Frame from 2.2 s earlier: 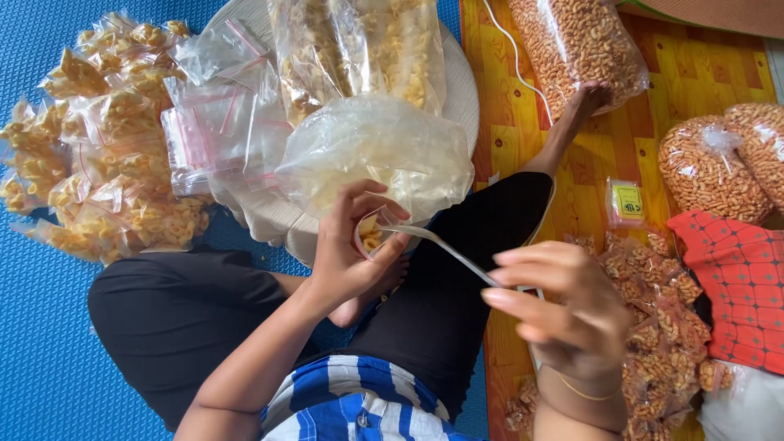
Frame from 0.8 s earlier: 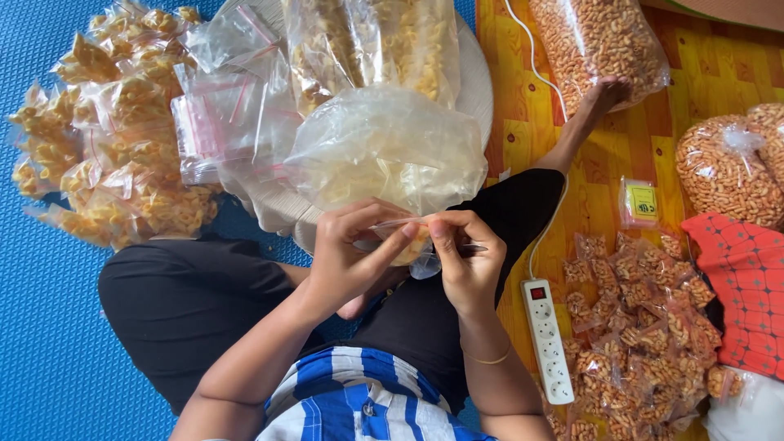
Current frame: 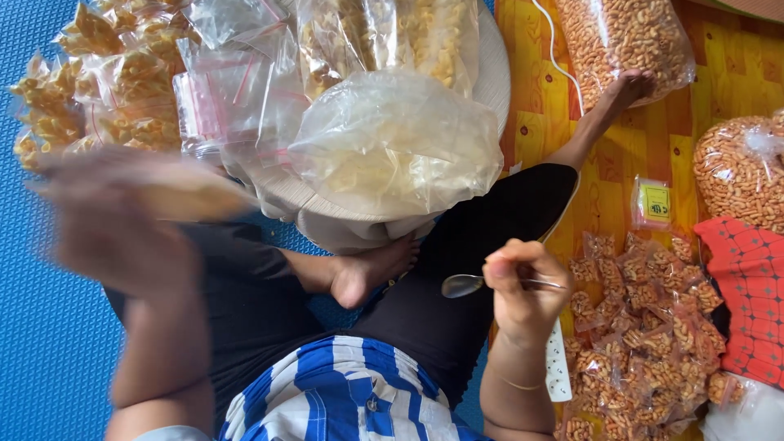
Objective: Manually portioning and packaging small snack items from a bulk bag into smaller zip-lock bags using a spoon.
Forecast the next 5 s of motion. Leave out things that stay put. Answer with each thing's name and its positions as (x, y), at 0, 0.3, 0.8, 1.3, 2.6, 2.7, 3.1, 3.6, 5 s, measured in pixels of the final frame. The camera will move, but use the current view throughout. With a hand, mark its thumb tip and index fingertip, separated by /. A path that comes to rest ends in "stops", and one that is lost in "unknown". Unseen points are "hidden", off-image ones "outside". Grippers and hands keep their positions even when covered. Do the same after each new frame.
metal spoon: (500, 283) (515, 291) (521, 291) (515, 289) (496, 289) (472, 281) hidden hidden hidden
small zip-lock snack bag: (190, 194) hidden hidden hidden (78, 248) stops
small zip-lock snack bag: hidden hidden hidden hidden (254, 104) (291, 146) (388, 218) (390, 223) (397, 251)
right hand: (492, 267)/(499, 261) (521, 269)/(527, 269) (524, 268)/(524, 269) (519, 266)/(521, 266) (479, 265)/(475, 263) (444, 257)/(441, 255) (390, 261)/(393, 241) (403, 259)/(411, 240) (407, 251)/(411, 242)

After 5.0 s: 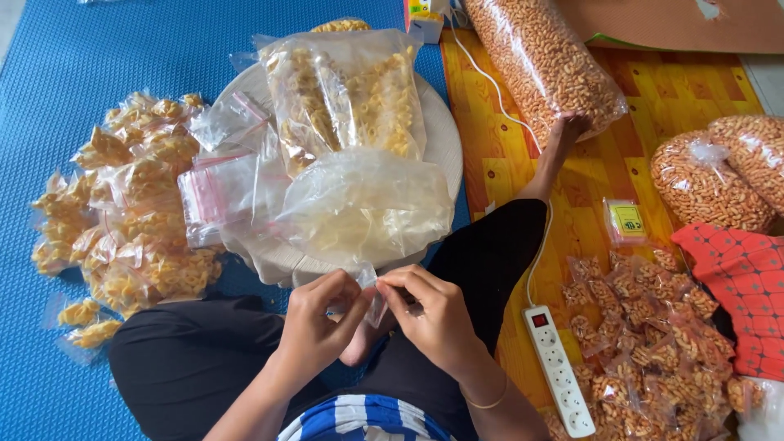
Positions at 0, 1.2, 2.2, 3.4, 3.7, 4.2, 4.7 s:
metal spoon: hidden (468, 265) (364, 221) (369, 229) (365, 214) (403, 227) (431, 233)
small zip-lock snack bag: (371, 294) (359, 286) (347, 275) (339, 274) (338, 271) stops
left hand: (368, 299)/(353, 311) (376, 288)/(376, 263) (369, 278)/(361, 263) (365, 265)/(354, 250) stops
right hand: (380, 292)/(382, 283) (557, 305)/(463, 240) (340, 211)/(362, 236) (362, 211)/(363, 214) (347, 205)/(352, 220) (420, 228)/(398, 228) (472, 218)/(444, 245)

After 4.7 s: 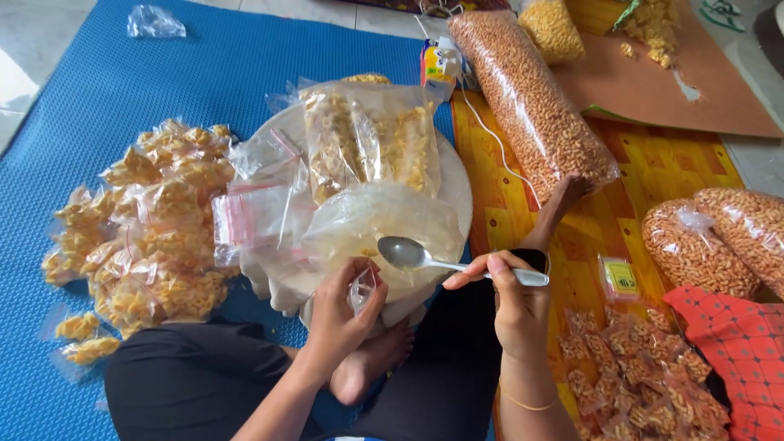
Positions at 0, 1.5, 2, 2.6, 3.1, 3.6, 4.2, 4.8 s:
metal spoon: (456, 266) (424, 264) (428, 297) (427, 301) (416, 255) (404, 250) (392, 245) (374, 231)
small zip-lock snack bag: (363, 292) (355, 290) (377, 304) (375, 297) (366, 297) (362, 298) stops
left hand: (387, 288)/(378, 274) (377, 284)/(368, 272) (400, 311)/(388, 279) (401, 293)/(387, 277) (388, 296)/(378, 282) (389, 293)/(374, 277) stops
right hand: (496, 255)/(467, 278) (446, 263)/(416, 265) (442, 269)/(431, 309) (447, 332)/(422, 315) (414, 277)/(400, 257) (360, 230)/(372, 248) (395, 244)/(375, 233) (364, 223)/(369, 241)

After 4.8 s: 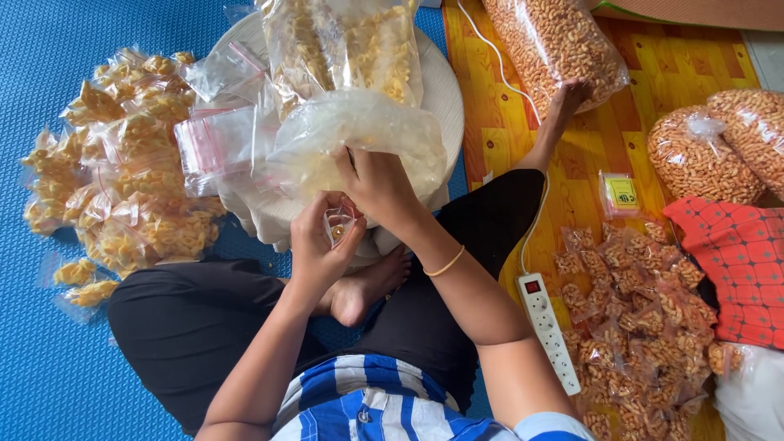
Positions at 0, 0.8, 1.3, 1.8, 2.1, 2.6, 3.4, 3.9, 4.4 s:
metal spoon: (350, 157) (406, 178) (445, 220) (384, 225) (419, 219) (435, 196) (360, 163) (373, 167) (412, 186)
small zip-lock snack bag: (339, 224) (341, 231) (354, 228) (367, 234) (372, 223) (360, 226) (348, 224) stops
left hand: (366, 219)/(352, 205) (371, 227)/(359, 219) (381, 228)/(368, 200) (394, 241)/(388, 212) (391, 228)/(380, 194) (384, 225)/(374, 204) (379, 224)/(362, 202) stops
right hand: (338, 148)/(347, 169) (422, 179)/(400, 178) (490, 196)/(459, 234) (376, 231)/(374, 239) (425, 256)/(400, 229) (471, 226)/(448, 211) (342, 156)/(361, 191) (387, 175)/(361, 159) (452, 180)/(417, 184)

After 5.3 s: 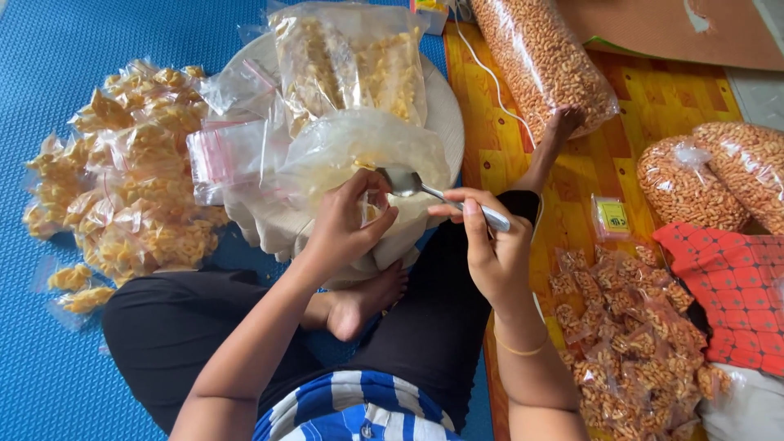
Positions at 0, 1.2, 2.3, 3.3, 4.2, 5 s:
metal spoon: (441, 197) (370, 191) (375, 180) (445, 239) (399, 181) (388, 182)
small zip-lock snack bag: (372, 209) (347, 247) (345, 240) (370, 248) (366, 247) (363, 247)
left hand: (397, 212)/(388, 195) (376, 238)/(361, 225) (373, 235)/(360, 221) (385, 245)/(381, 216) (390, 238)/(376, 218) (386, 243)/(376, 226)
right hand: (470, 201)/(440, 198) (364, 182)/(358, 166) (356, 165)/(366, 196) (476, 227)/(451, 252) (398, 201)/(389, 187) (397, 183)/(377, 179)

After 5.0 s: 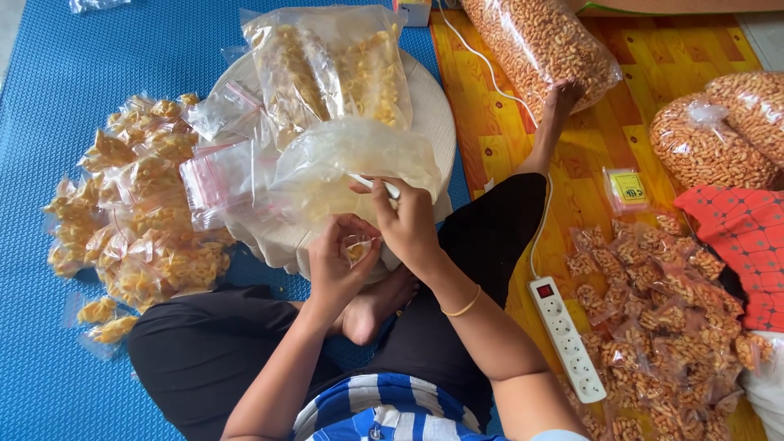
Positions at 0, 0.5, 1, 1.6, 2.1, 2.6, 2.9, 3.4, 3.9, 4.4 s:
metal spoon: (370, 184) (415, 200) (411, 234) (405, 238) (416, 235) (508, 229) (417, 266) (399, 256) (400, 258) (422, 262)
small zip-lock snack bag: (356, 250) (358, 250) (374, 251) (365, 248) (369, 246) (370, 257) (382, 261) (375, 243) (368, 246) (322, 259)
left hand: (379, 243)/(367, 228) (382, 240)/(362, 219) (396, 252)/(364, 210) (395, 253)/(364, 197) (396, 258)/(378, 199) (372, 222)/(370, 180) (369, 234)/(373, 178) (380, 233)/(374, 221) (366, 221)/(371, 219) (304, 233)/(319, 236)
right hand: (378, 183)/(359, 182) (456, 191)/(428, 197) (430, 211)/(419, 238) (431, 266)/(414, 250) (441, 262)/(426, 249) (573, 200)/(524, 220) (394, 231)/(391, 218) (387, 215)/(390, 220) (379, 224)/(383, 224) (412, 228)/(413, 231)

